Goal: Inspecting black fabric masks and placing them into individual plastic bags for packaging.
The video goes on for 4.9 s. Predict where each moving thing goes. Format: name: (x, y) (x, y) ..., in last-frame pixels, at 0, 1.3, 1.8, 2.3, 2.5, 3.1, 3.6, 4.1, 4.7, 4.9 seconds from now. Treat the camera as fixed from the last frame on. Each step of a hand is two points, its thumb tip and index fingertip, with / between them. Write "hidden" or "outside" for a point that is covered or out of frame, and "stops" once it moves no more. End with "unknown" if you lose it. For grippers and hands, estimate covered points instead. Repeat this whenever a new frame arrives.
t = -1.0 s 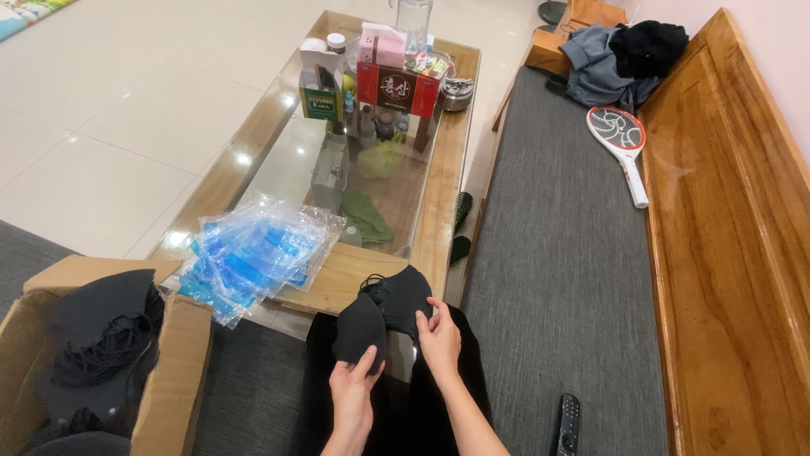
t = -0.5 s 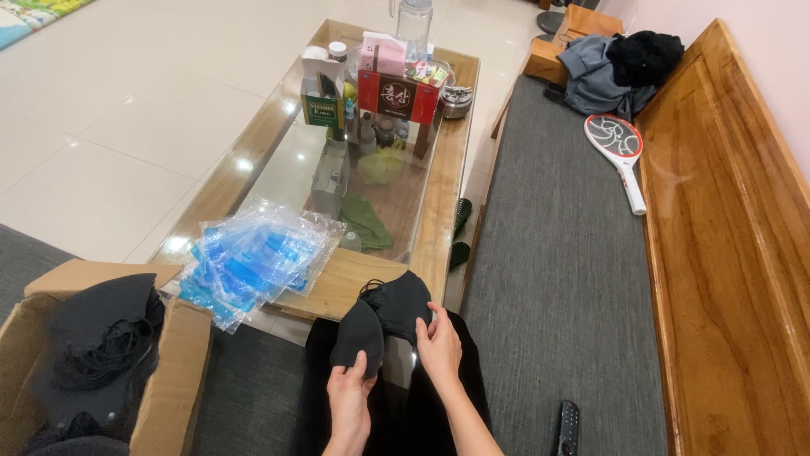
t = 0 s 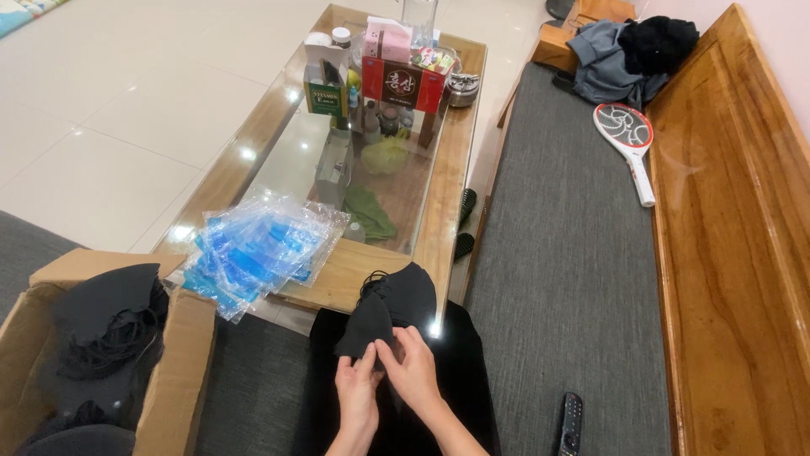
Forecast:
stack of black fabric masks: (408, 294) (405, 298) (410, 293) (415, 293) (414, 295) (415, 296) (414, 297) (415, 300) (404, 313) (402, 314)
left hand: (372, 344)/(366, 348) (388, 307)/(380, 279) (404, 299)/(402, 261) (405, 305)/(415, 279) (405, 311)/(416, 274) (397, 313)/(419, 277) (398, 319)/(420, 276) (404, 314)/(420, 277) (392, 293)/(402, 290) (392, 294)/(404, 291)
right hand: (378, 341)/(383, 349) (410, 307)/(431, 297) (410, 309)/(420, 295) (413, 311)/(422, 291) (413, 317)/(423, 282) (412, 313)/(419, 287) (414, 315)/(418, 288) (419, 312)/(418, 295) (406, 318)/(408, 296) (404, 318)/(421, 296)

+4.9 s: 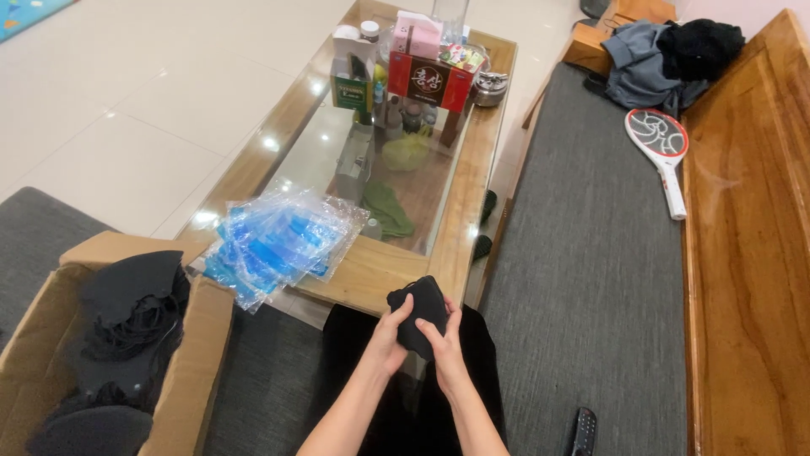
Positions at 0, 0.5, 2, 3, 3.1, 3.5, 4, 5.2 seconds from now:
stack of black fabric masks: (420, 315) (437, 311) (442, 317) (442, 318) (442, 322) (429, 318) (429, 339) (430, 305)
clear plastic bag with blue print: hidden hidden (384, 285) (422, 296) (419, 305) (416, 309) (429, 336) (426, 306)
left hand: (411, 294)/(423, 291) (349, 264)/(333, 240) (408, 301)/(407, 305) (417, 323)/(408, 303) (398, 310)/(367, 285) (419, 325)/(423, 315) (388, 324)/(391, 303) (415, 314)/(413, 281)
right hand: (421, 319)/(439, 297) (438, 314)/(440, 296) (440, 318)/(446, 306) (449, 313)/(450, 303) (447, 315)/(442, 307) (445, 306)/(434, 308) (438, 342)/(432, 313) (431, 321)/(440, 298)

